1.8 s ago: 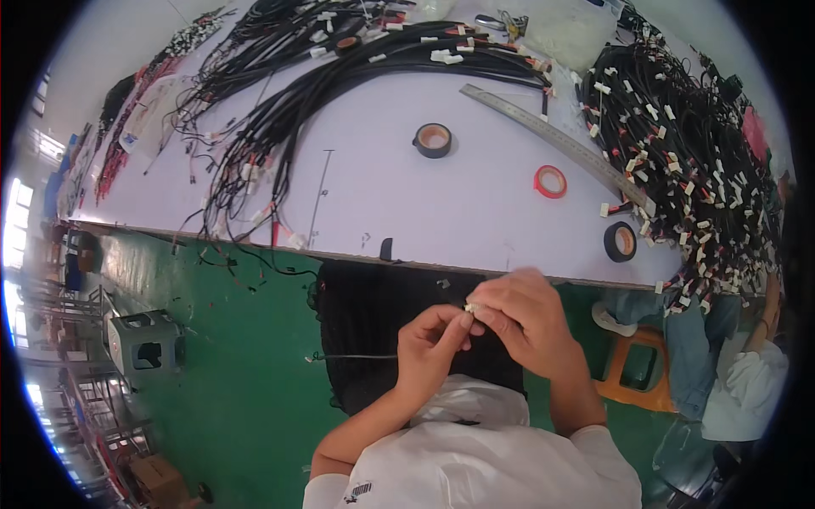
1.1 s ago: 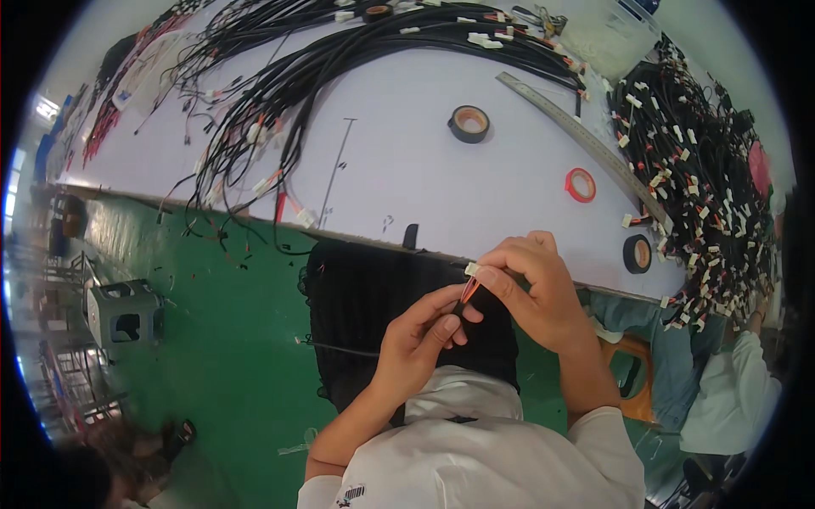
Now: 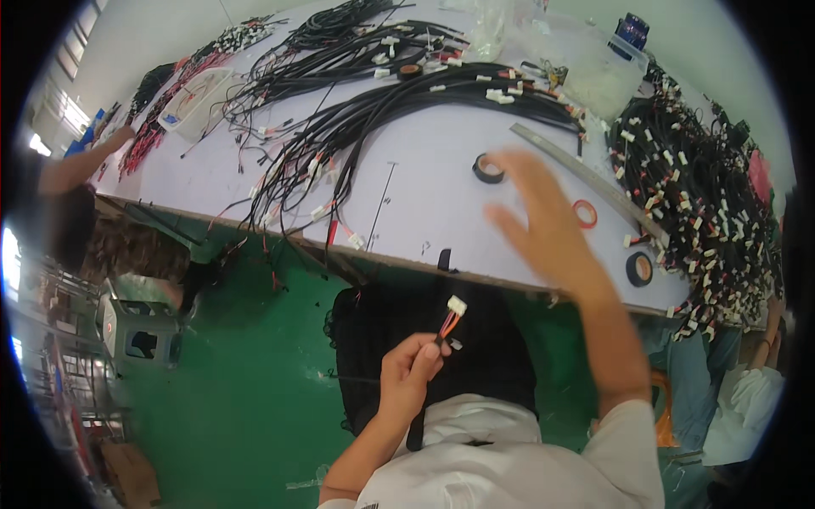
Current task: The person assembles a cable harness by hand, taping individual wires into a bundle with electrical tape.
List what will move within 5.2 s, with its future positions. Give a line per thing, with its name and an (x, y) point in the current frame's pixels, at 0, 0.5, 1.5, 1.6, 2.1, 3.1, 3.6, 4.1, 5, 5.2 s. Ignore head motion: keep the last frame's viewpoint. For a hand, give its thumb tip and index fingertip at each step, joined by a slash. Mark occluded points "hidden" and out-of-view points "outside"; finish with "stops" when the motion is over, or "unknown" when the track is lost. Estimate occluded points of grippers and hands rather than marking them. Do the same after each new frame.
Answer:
black cable harness with white connector: (441, 337) (427, 331) (457, 356) (458, 356) (443, 356) (453, 359) (446, 344) (428, 349) (433, 353) (425, 349)
black electrical tape roll: (488, 168) (483, 317) (464, 347) (465, 348) (467, 353) (473, 360) (464, 363) (424, 328) stops
left hand: (436, 343)/(446, 347) (425, 338)/(435, 341) (456, 362)/(463, 369) (456, 361)/(463, 369) (439, 363)/(446, 369) (452, 364)/(455, 371) (437, 352)/(436, 347) (420, 357)/(429, 363) (429, 363)/(427, 354) (418, 356)/(426, 354)
right hand: (497, 209)/(502, 164) (494, 322)/(465, 306) (474, 353)/(446, 342) (474, 359)/(447, 343) (472, 367)/(448, 337) (475, 382)/(449, 356) (468, 383)/(457, 338) (449, 367)/(432, 338) (468, 387)/(453, 391) (452, 387)/(441, 369)

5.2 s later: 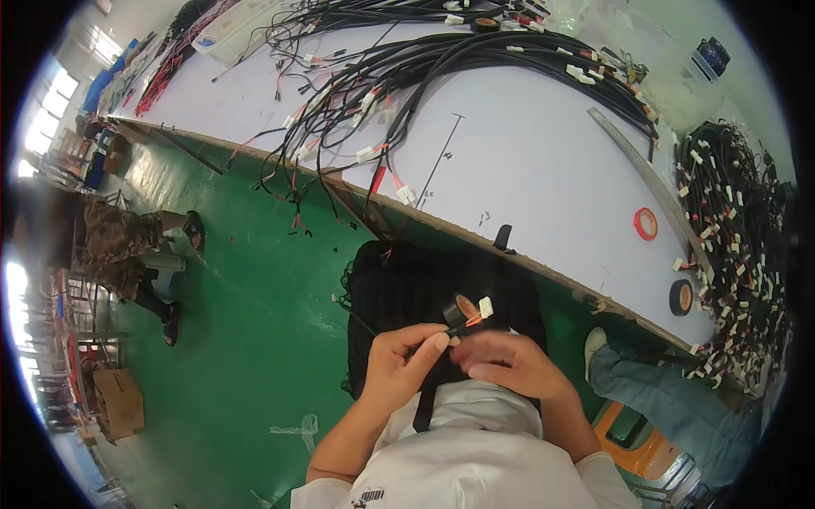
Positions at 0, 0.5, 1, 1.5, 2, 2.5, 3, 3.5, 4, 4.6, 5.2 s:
black cable harness with white connector: (455, 331) (453, 334) (459, 323) (444, 323) (451, 329) (456, 332) (463, 343) (384, 295) (437, 304) (471, 317) (470, 322)
black electrical tape roll: (460, 312) (467, 329) (483, 335) (454, 322) (470, 346) (453, 310) (475, 341) (530, 271) (572, 203) (582, 198) (582, 198)
left hand: (446, 338)/(454, 336) (450, 341)/(452, 342) (448, 331)/(447, 325) (435, 327)/(445, 334) (443, 336)/(444, 333) (450, 339)/(452, 344) (458, 352)/(455, 358) (387, 306)/(394, 308) (428, 304)/(449, 294) (448, 326)/(450, 319) (472, 330)/(474, 317)
right hand: (474, 376)/(465, 354) (461, 363)/(452, 320) (491, 349)/(473, 340) (470, 375)/(455, 349) (479, 340)/(453, 332) (481, 371)/(467, 357) (469, 355)/(457, 338) (498, 402)/(493, 405) (567, 203)/(576, 182) (495, 298)/(478, 295) (501, 306)/(480, 292)

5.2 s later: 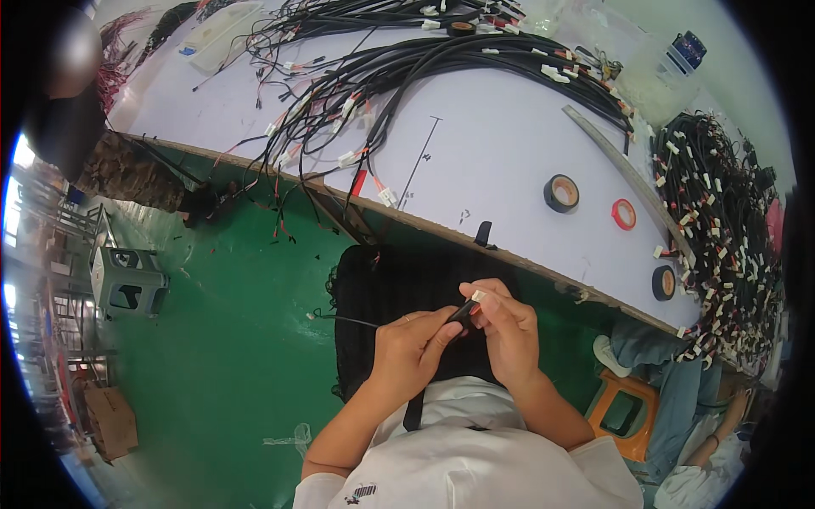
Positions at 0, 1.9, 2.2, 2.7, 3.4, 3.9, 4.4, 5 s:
black cable harness with white connector: (457, 318) (481, 327) (489, 323) (480, 312) (477, 315) (497, 355) (487, 365) (485, 362)
red electrical tape roll: (623, 214) (623, 214) (623, 214) (623, 214) (557, 319) (493, 332) (488, 346) (494, 359)
left hand: (459, 326)/(460, 314) (477, 345)/(473, 323) (473, 338)/(477, 319) (470, 323)/(473, 312) (472, 324)/(472, 313) (492, 362)/(495, 346) (483, 374)/(485, 360) (481, 373)/(480, 355)
right hand: (487, 301)/(465, 288) (520, 299)/(501, 287) (524, 301)/(505, 288) (557, 299)/(555, 268) (563, 321)/(545, 309) (495, 323)/(480, 334) (489, 372)/(469, 321) (492, 386)/(486, 342)

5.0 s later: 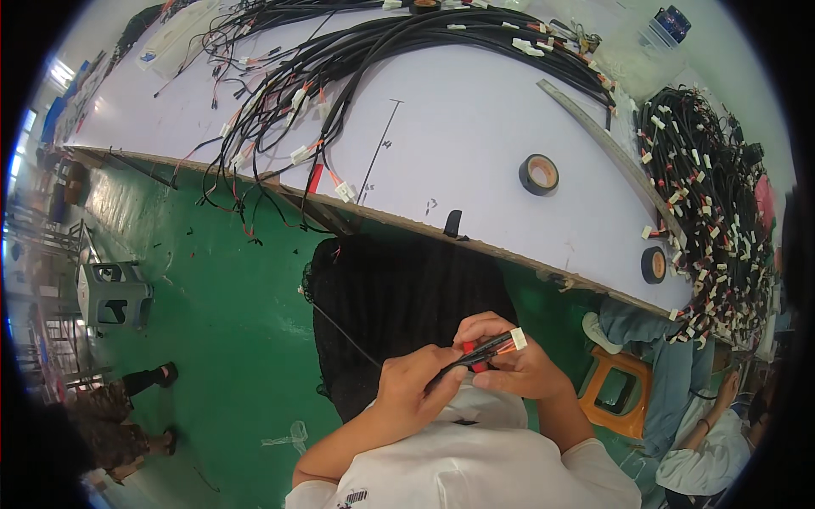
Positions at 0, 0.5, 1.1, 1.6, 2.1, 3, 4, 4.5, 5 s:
black cable harness with white connector: (466, 360) (469, 360) (461, 343) (454, 353) (452, 358) (427, 343) (394, 318) (378, 295) (387, 270)
red electrical tape roll: (475, 356) (479, 365) (480, 368) (474, 348) (451, 327) (429, 332) (562, 238) (604, 201) (604, 201)
left hand: (463, 371)/(460, 353) (460, 370)/(458, 357) (441, 359)/(445, 343) (443, 363)/(446, 348) (428, 363)/(442, 353) (421, 351)/(416, 339) (395, 329)/(401, 310) (385, 310)/(386, 279) (380, 282)/(398, 261)
right hand: (475, 384)/(465, 339) (476, 388)/(468, 349) (484, 398)/(510, 295) (478, 362)/(483, 347) (457, 357)/(466, 339) (432, 366)/(412, 323) (580, 211)/(591, 204) (587, 102)/(591, 100) (535, 276)/(545, 268)

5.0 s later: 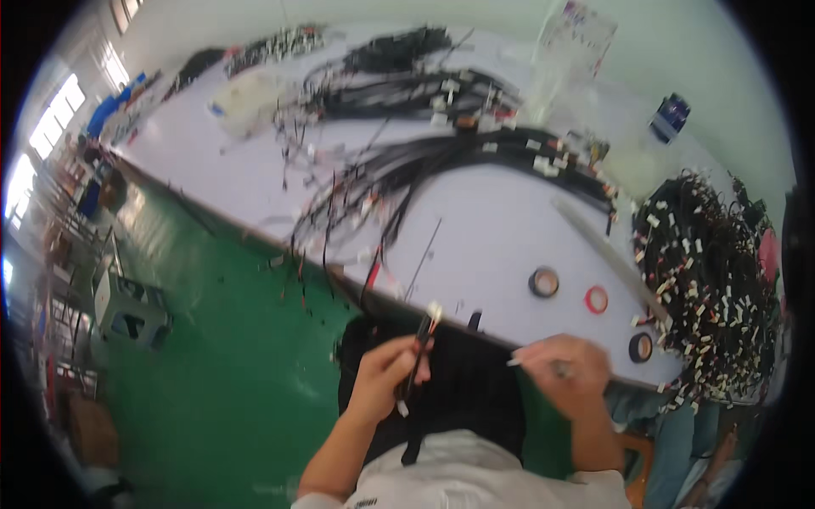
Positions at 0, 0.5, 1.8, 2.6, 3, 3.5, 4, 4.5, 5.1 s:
black cable harness with white connector: (419, 349) (447, 391) (450, 395) (449, 394) (452, 397) (460, 399) (459, 397) (467, 400) (466, 421)
white zip tie: (518, 361) (473, 420) (456, 402) (453, 399) (455, 401) (452, 394) (452, 391) (455, 392) (464, 416)
left hand: (413, 357)/(427, 343) (435, 394)/(451, 382) (445, 399)/(453, 381) (444, 401)/(450, 383) (445, 403)/(451, 385) (451, 410)/(454, 396) (448, 405)/(452, 394) (459, 409)/(461, 398) (457, 426)/(462, 417)
right hand: (529, 357)/(535, 351) (461, 397)/(457, 396) (458, 426)/(459, 410) (457, 414)/(467, 412) (459, 413)/(467, 413) (459, 409)/(469, 411) (465, 410)/(467, 404) (467, 405)/(480, 406) (465, 399)/(460, 401)

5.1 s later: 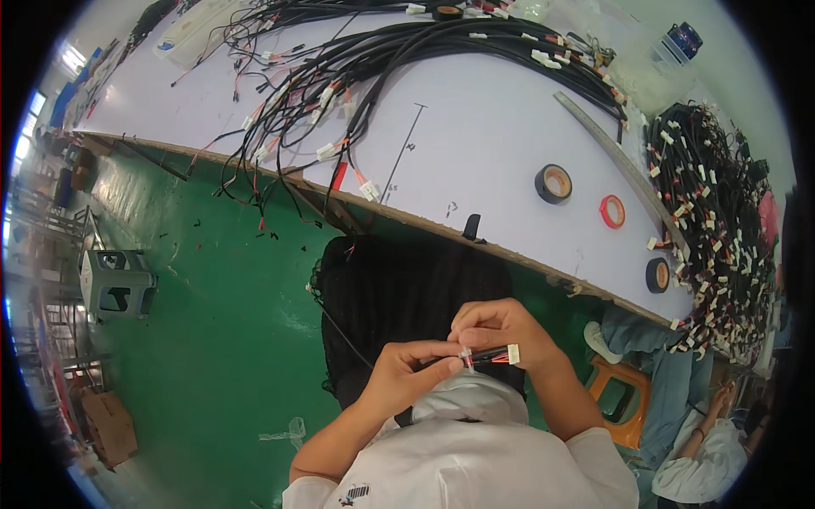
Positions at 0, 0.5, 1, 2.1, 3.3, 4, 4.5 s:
black cable harness with white connector: (469, 358) (465, 365) (465, 374) (463, 370) (469, 386) (441, 314) (436, 285)
white zip tie: (466, 352) (461, 341) (466, 353) (463, 358) (475, 377) (424, 287) (396, 251)
left hand: (458, 364)/(463, 351) (454, 374)/(452, 347) (452, 383)/(446, 363) (458, 380)/(460, 358) (460, 383)/(470, 374) (439, 333)/(428, 284) (437, 288)/(358, 210)
right hand: (467, 331)/(460, 332) (461, 334)/(456, 337) (462, 343)/(459, 347) (467, 335)/(468, 342) (483, 346)/(479, 353) (496, 297)/(452, 266) (448, 328)/(430, 316)

